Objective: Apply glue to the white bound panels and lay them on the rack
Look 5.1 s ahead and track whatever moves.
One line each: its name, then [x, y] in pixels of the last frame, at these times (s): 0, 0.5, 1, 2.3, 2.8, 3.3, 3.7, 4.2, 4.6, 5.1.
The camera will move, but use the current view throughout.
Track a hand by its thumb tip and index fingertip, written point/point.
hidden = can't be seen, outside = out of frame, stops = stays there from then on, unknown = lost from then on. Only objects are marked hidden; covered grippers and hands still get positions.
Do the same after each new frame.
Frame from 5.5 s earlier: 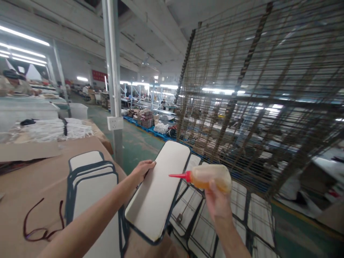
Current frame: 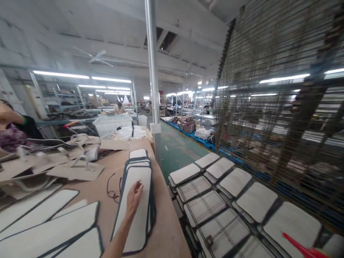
glue bottle with red nozzle: hidden hidden hidden [251, 206] [238, 201] [241, 201] [236, 199] [233, 202] [235, 204] [236, 209]
white panel with dark binding: [135, 209] [135, 204] [133, 200] outside outside [101, 239] [101, 235] [98, 235] [103, 230] [105, 220]
left hand: [143, 188]/[142, 184] [131, 192]/[121, 189] [133, 191]/[124, 186] [158, 223]/[161, 225] [150, 220]/[157, 222] [145, 198]/[140, 204] [143, 190]/[134, 194] [144, 189]/[134, 192] [146, 186]/[137, 190] [146, 181]/[140, 186]

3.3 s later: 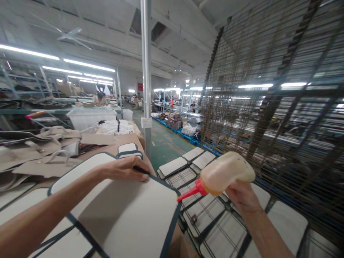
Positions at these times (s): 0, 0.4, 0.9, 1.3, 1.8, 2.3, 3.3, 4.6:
glue bottle with red nozzle: [224, 174] [221, 173] [219, 176] [220, 177] [221, 181] [222, 182] [221, 173] [207, 166]
white panel with dark binding: [121, 208] [117, 208] [114, 209] [117, 205] [118, 198] [123, 190] [141, 183] [145, 194]
left hand: [150, 179]/[145, 186] [146, 175]/[136, 180] [147, 174]/[136, 178] [149, 172]/[138, 176] [148, 167]/[141, 172] [147, 164]/[141, 166] [146, 161]/[142, 165] [144, 166]/[144, 170]
right hand: [227, 177]/[226, 156] [223, 177]/[226, 156] [221, 180]/[224, 157] [223, 181]/[224, 160] [223, 185]/[222, 163] [224, 187]/[227, 168] [221, 175]/[229, 165] [208, 167]/[213, 158]

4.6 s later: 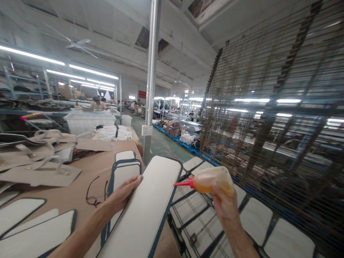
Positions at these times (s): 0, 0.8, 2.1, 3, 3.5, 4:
glue bottle with red nozzle: [211, 181] [207, 191] [206, 201] [203, 209] [207, 207] [198, 204]
white panel with dark binding: [145, 211] [142, 215] [140, 209] [141, 194] [142, 186] [150, 179]
left hand: [145, 178]/[144, 182] [146, 174]/[145, 178] [147, 168]/[146, 173] [140, 165]/[140, 168] [132, 165]/[135, 166] [132, 163]/[134, 164]
right hand: [213, 182]/[217, 172] [209, 192]/[212, 182] [207, 204]/[211, 184] [205, 213]/[207, 189] [206, 212]/[209, 198] [207, 201]/[209, 191]

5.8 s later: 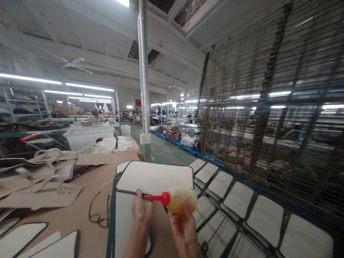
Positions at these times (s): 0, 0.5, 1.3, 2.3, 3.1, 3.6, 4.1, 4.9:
glue bottle with red nozzle: [180, 200] [189, 199] [220, 207] [225, 181] [226, 191] [227, 195] [225, 196] [222, 197]
white panel with dark binding: [157, 181] [162, 185] [140, 203] [127, 211] [124, 211] [125, 210] [130, 216] [145, 219]
left hand: [146, 184]/[150, 184] [143, 243]/[150, 231] [145, 173]/[144, 175] [143, 185]/[148, 187] [138, 185]/[144, 186] [137, 185]/[141, 188] [135, 190]/[143, 188] [145, 197]/[153, 195]
right hand: [188, 199]/[184, 194] [195, 198]/[191, 193] [226, 207]/[223, 199] [227, 185]/[229, 166] [228, 197]/[228, 173] [228, 200]/[228, 179] [227, 198]/[232, 183] [223, 198]/[230, 187]

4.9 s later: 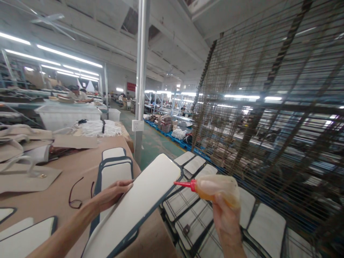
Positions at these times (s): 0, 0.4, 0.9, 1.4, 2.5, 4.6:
glue bottle with red nozzle: [216, 190] [210, 189] [204, 190] [200, 193] [187, 206] [203, 173]
white panel with dark binding: [134, 208] [135, 208] [137, 208] [138, 207] [140, 195] [150, 193]
left hand: [136, 186]/[144, 184] [135, 187]/[142, 184] [137, 184]/[143, 183] [138, 183]/[141, 184] [140, 174]/[139, 177] [149, 180]/[155, 173]
right hand: [217, 191]/[224, 181] [211, 191]/[217, 179] [204, 192]/[211, 181] [201, 195]/[207, 184] [189, 210]/[195, 193] [201, 177]/[209, 171]

